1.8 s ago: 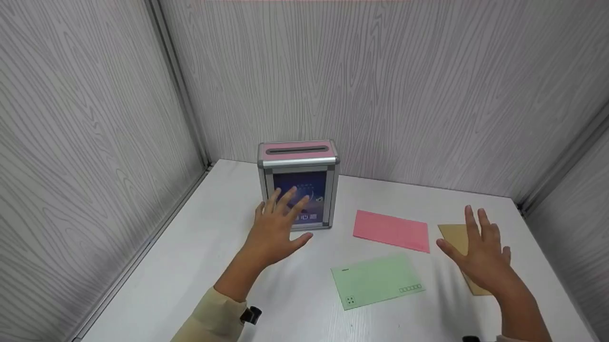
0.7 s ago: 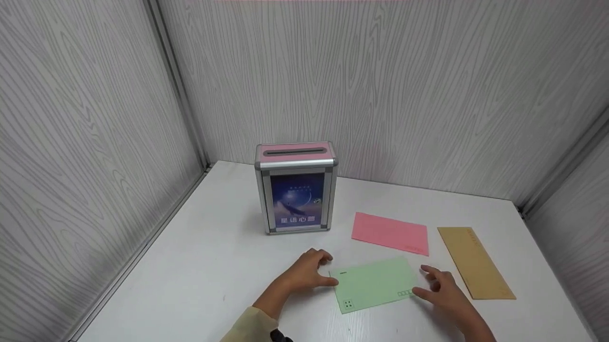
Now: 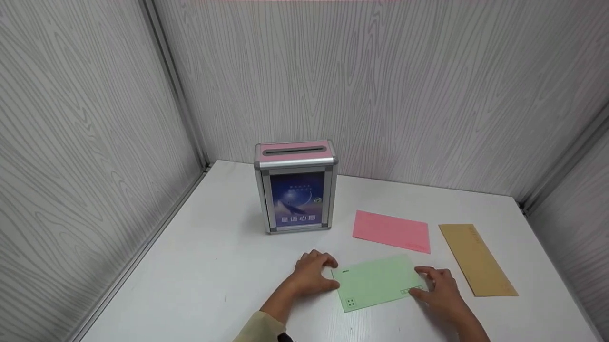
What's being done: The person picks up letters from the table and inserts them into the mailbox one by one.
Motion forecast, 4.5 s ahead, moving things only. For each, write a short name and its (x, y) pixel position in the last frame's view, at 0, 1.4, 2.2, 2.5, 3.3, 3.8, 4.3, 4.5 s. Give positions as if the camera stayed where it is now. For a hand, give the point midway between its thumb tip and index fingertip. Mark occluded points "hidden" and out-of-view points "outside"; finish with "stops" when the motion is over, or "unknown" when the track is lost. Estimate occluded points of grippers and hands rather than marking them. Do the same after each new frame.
green envelope: (379, 282) (375, 284) (370, 266) (368, 250) (352, 243) (344, 249) (334, 248) (337, 240)
left hand: (334, 271) (329, 272) (320, 267) (317, 258) (316, 251) (321, 237) (316, 225) (313, 221)
right hand: (407, 274) (411, 277) (410, 245) (408, 226) (385, 213) (374, 220) (365, 220) (359, 224)

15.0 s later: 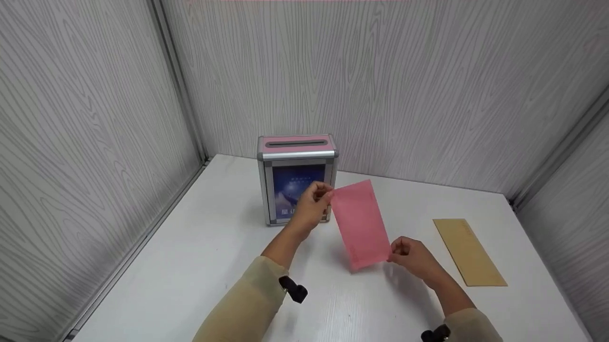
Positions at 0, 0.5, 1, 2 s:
pink envelope: (361, 225) (353, 230) (352, 229) (340, 230)
right hand: (385, 251) (368, 263) (370, 238) (363, 207)

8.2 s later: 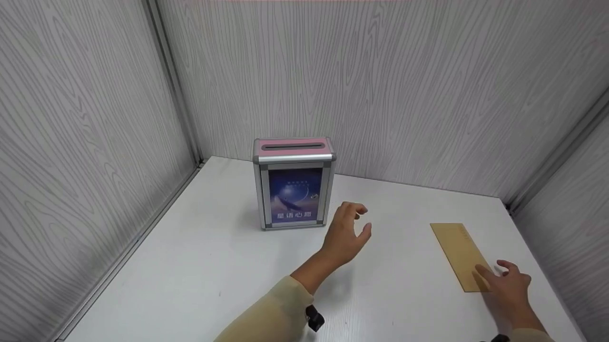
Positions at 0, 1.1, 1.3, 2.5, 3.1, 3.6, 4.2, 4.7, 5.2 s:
brown envelope: (465, 256) (465, 256) (465, 256) (463, 257) (462, 258) (462, 259) (460, 260) (458, 256) (451, 251)
left hand: (365, 213) (425, 234) (430, 237) (433, 235) (431, 237) (433, 236) (428, 231) (421, 225) (412, 220)
right hand: (485, 258) (477, 265) (477, 266) (475, 266) (475, 266) (472, 266) (472, 266) (473, 266) (478, 267)

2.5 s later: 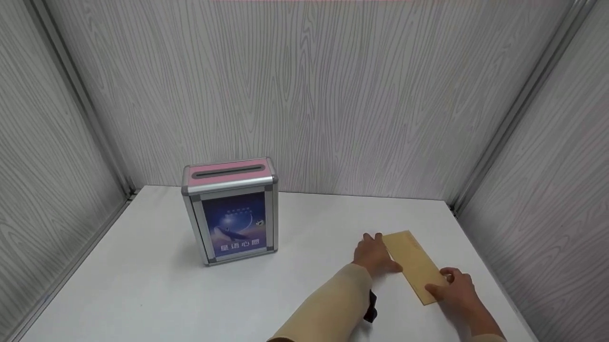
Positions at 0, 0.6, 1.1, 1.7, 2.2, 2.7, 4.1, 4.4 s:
brown envelope: (417, 266) (416, 267) (416, 268) (414, 269) (412, 265) (405, 261) (378, 276) (352, 275)
left hand: (386, 246) (385, 249) (387, 248) (381, 243) (374, 238) (365, 234) (335, 251) (312, 243)
right hand: (429, 273) (428, 273) (426, 273) (425, 274) (427, 274) (431, 274) (405, 284) (377, 293)

